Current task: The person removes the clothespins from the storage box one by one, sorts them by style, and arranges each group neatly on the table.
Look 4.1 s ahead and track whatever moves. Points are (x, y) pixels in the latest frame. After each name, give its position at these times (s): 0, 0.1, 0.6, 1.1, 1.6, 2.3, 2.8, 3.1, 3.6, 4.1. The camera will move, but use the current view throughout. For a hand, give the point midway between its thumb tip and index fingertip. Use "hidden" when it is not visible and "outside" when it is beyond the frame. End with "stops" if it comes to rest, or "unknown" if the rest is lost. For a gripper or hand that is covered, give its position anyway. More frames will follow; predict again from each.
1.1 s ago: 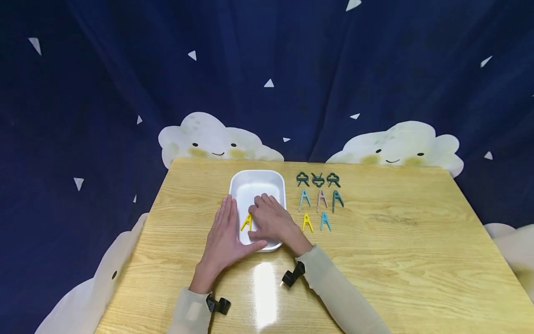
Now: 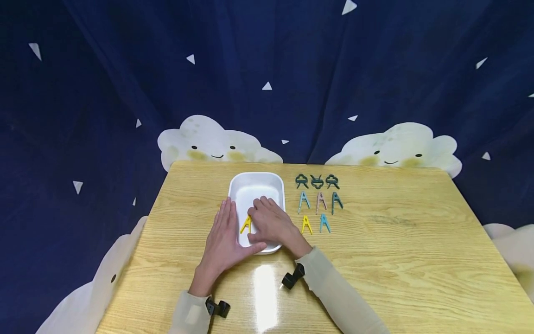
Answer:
yellow clothespin: (247, 224) (247, 224) (249, 226) (262, 217) (276, 213) (309, 215) (329, 217) (338, 220) stops
right hand: (253, 228) (253, 228) (255, 229) (267, 220) (282, 217) (312, 217) (332, 219) (341, 223) stops

